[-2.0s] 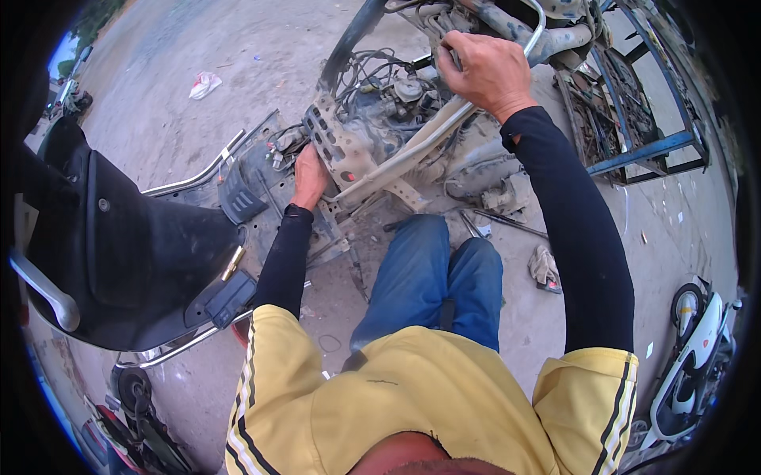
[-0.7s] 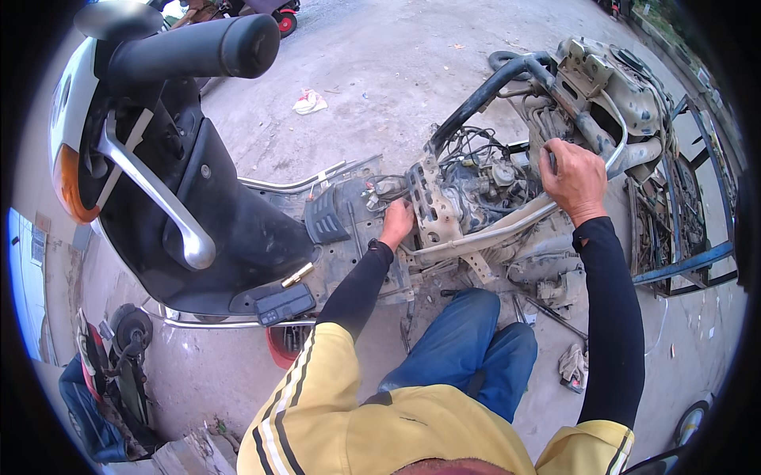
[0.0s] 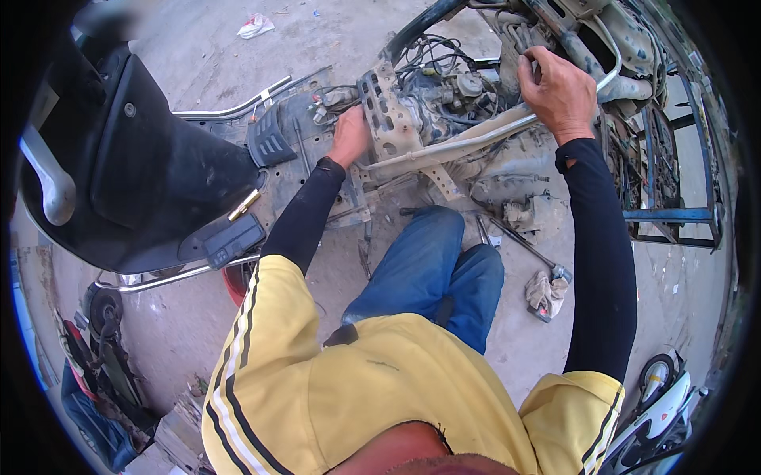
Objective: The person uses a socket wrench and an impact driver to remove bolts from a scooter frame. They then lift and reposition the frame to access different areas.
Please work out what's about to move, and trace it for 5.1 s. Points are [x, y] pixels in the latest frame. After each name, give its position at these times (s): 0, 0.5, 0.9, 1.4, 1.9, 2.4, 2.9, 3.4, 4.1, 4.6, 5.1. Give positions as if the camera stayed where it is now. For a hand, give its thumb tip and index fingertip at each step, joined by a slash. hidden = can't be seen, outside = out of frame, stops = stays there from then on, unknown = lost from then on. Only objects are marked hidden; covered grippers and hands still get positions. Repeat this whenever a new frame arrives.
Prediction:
black rubber-sleeved cable: [354, 106] [351, 109] [355, 109] [360, 110] [360, 111] [350, 119] stops
left hand: [367, 117]/[364, 111] [366, 118]/[366, 116] [366, 115]/[366, 106] [366, 119]/[369, 114] [366, 120]/[368, 117] [384, 124]/[386, 116] [392, 126]/[389, 112] [388, 127]/[386, 113] [388, 129]/[385, 114] [387, 128]/[386, 113] [380, 124]/[382, 115]

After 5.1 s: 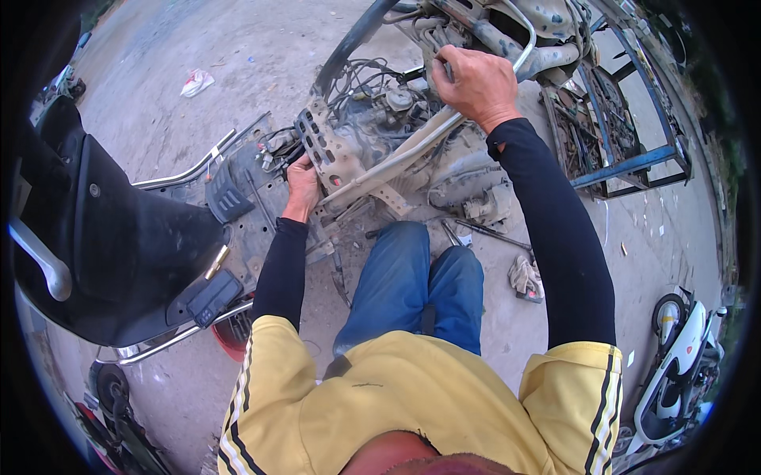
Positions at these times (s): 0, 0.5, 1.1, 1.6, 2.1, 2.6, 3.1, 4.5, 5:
left hand: [324, 158]/[325, 148] [310, 156]/[309, 160] [310, 157]/[306, 157] [307, 159]/[307, 156] [319, 158]/[318, 151] [328, 159]/[323, 147] [329, 159]/[325, 147] [313, 157]/[316, 155] [306, 159]/[303, 163]

